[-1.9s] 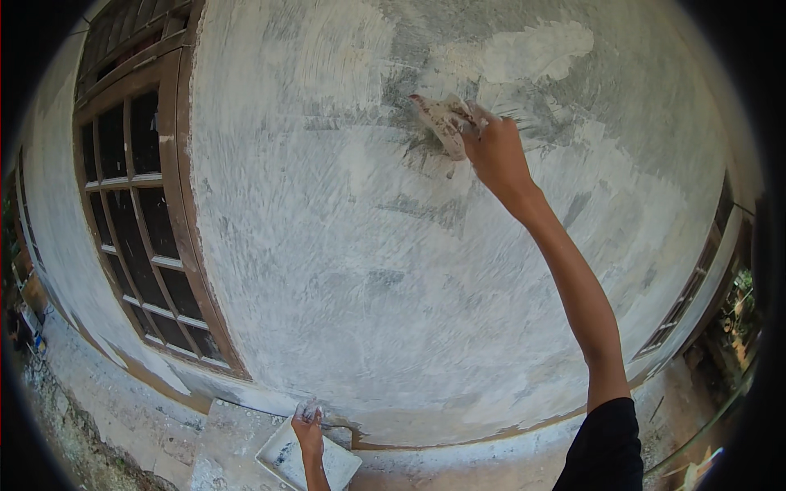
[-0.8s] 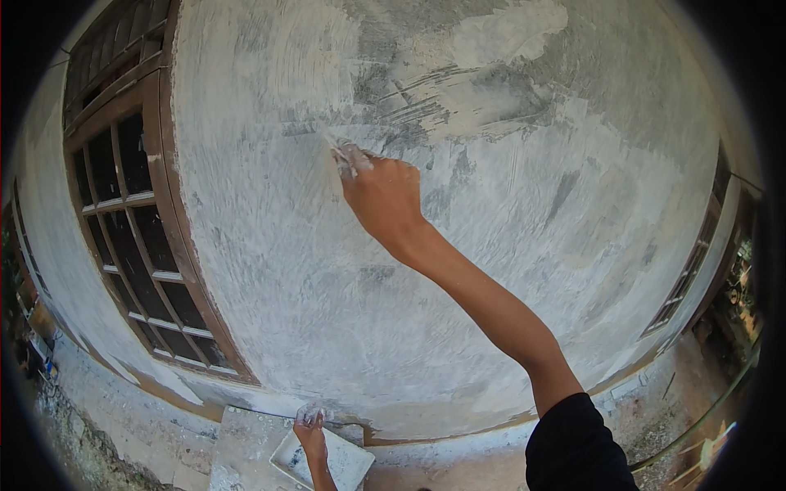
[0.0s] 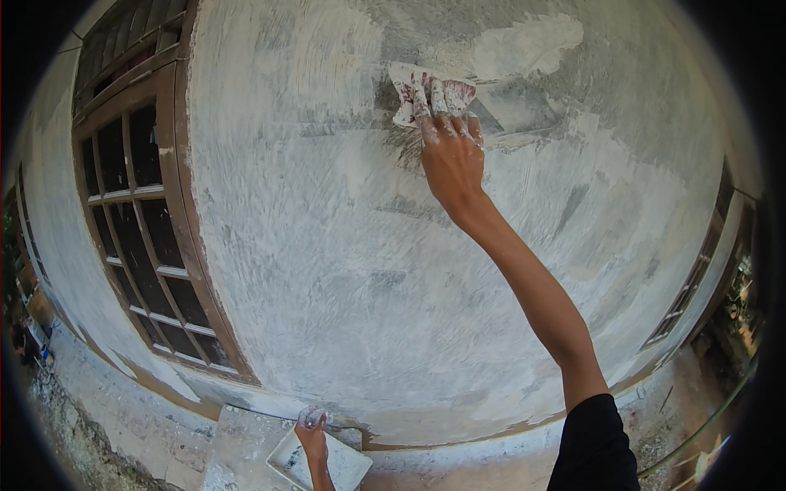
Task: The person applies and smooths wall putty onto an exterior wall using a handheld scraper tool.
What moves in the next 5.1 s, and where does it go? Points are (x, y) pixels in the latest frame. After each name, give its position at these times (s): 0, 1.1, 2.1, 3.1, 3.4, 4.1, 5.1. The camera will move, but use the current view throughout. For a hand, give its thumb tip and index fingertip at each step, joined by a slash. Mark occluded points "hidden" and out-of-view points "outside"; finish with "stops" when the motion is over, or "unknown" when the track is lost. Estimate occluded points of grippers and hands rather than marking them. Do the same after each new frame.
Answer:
putty-covered red scraper: (429, 95) (384, 209) (411, 197) (432, 145) (414, 105) (593, 104) (429, 147)
left hand: (325, 417)/(317, 408) (321, 425)/(313, 416) (318, 427)/(312, 420) (323, 429)/(317, 420) (326, 427)/(321, 417) (333, 419)/(327, 409) (318, 433)/(314, 425)
right hand: (430, 144)/(423, 123) (421, 212)/(405, 195) (429, 231)/(424, 220) (448, 173)/(447, 154) (451, 116)/(456, 113) (592, 124)/(597, 117) (435, 192)/(433, 182)

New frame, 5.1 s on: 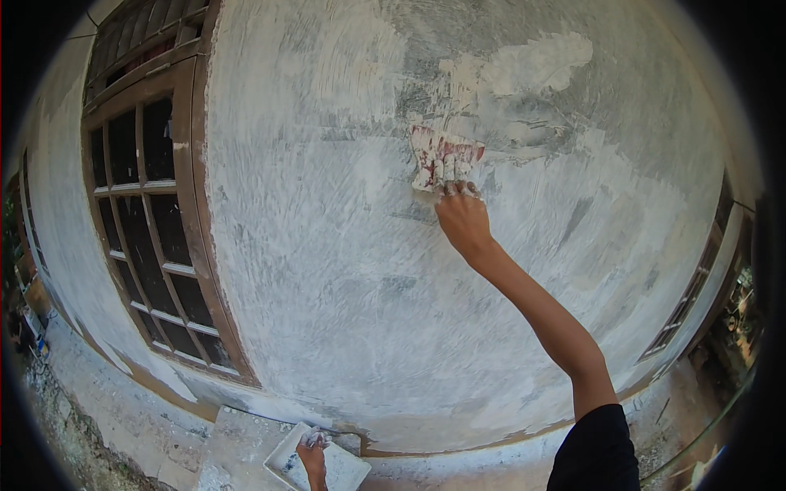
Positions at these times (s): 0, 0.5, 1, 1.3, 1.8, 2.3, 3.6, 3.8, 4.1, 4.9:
putty-covered red scraper: (445, 157) (456, 93) (455, 117) (412, 210) (528, 44) (416, 203) (367, 214) (468, 105) (427, 177) (416, 209)
left hand: (320, 437)/(316, 428) (320, 442)/(315, 434) (323, 372)/(319, 365) (329, 380)/(325, 370) (337, 387)/(335, 377) (338, 392)/(338, 381) (328, 398)/(328, 387) (313, 404)/(312, 394) (321, 401)/(320, 390) (329, 403)/(329, 393)
right hand: (449, 200)/(446, 192) (490, 84)/(485, 81) (465, 159)/(459, 147) (444, 218)/(433, 204) (549, 57)/(552, 56) (425, 240)/(422, 222) (377, 246)/(375, 227) (456, 160)/(455, 137) (432, 217)/(427, 198) (441, 234)/(430, 222)

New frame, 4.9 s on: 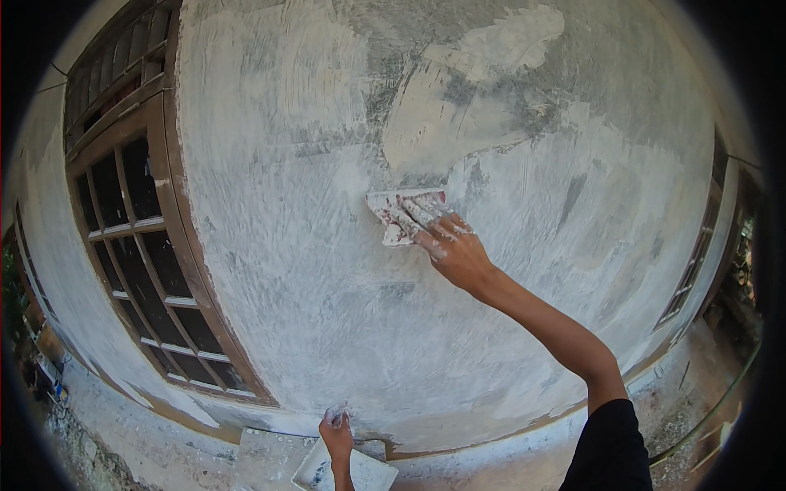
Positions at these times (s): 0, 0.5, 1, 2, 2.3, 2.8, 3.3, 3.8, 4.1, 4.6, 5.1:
putty-covered red scraper: (404, 214) (409, 198) (428, 80) (402, 213) (407, 135) (417, 115) (427, 144) (480, 74) (406, 251) (610, 104) (429, 314)
right hand: (433, 236)/(420, 224) (429, 228)/(418, 212) (441, 123)/(427, 105) (431, 238)/(413, 220) (438, 124)/(425, 108) (443, 152)/(433, 141) (463, 137)/(454, 123) (490, 115)/(490, 112) (431, 255)/(421, 235) (617, 118)/(616, 109) (459, 333)/(454, 322)

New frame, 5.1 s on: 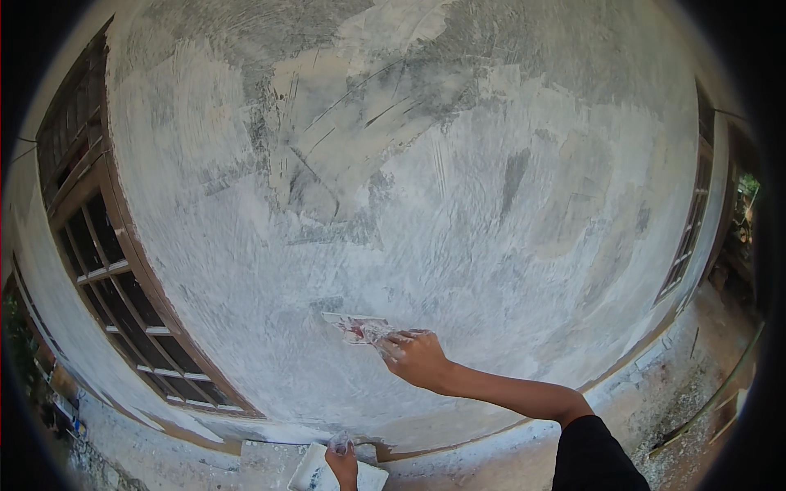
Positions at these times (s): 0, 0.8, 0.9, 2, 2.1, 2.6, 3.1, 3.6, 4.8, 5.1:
putty-covered red scraper: (359, 328) (325, 62) (317, 54) (306, 74) (326, 45) (312, 156) (300, 106) (289, 85) (306, 102) (332, 74)
left hand: (349, 441)/(345, 433) (343, 486)/(336, 482) (341, 484)/(333, 480) (233, 113)/(216, 86) (250, 97)/(234, 70) (246, 103)/(235, 78) (235, 102)/(224, 78) (221, 117)/(209, 93) (265, 136)/(288, 103) (302, 104)/(314, 73)
right hand: (393, 345)/(387, 334) (361, 97)/(352, 78) (353, 96)/(343, 78) (338, 116)/(330, 110) (353, 80)/(348, 74) (347, 149)/(336, 129) (330, 145)/(309, 132) (317, 72)/(321, 63) (458, 87)/(472, 62) (508, 18)/(517, 11)

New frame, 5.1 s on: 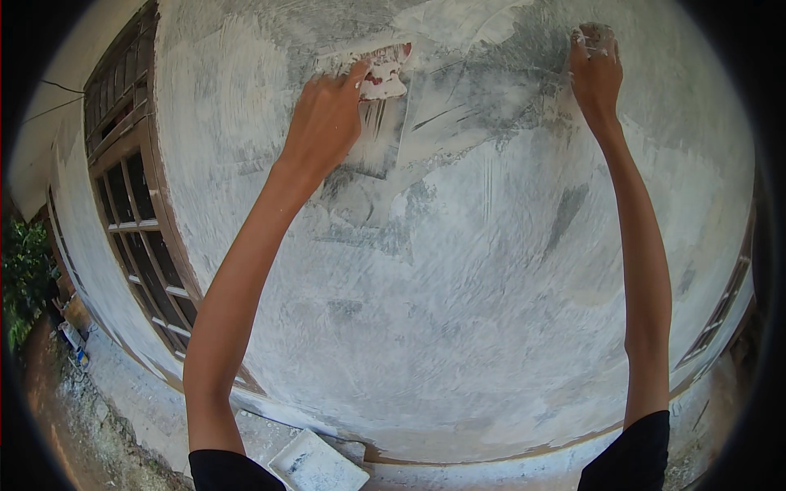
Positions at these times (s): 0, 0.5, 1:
putty-covered red scraper: (375, 71) (302, 117) (310, 215)
left hand: (340, 100)/(355, 68) (279, 174)/(288, 129) (292, 258)/(296, 223)
right hand: (573, 33)/(583, 27) (550, 16)/(562, 9) (552, 18)/(563, 10)

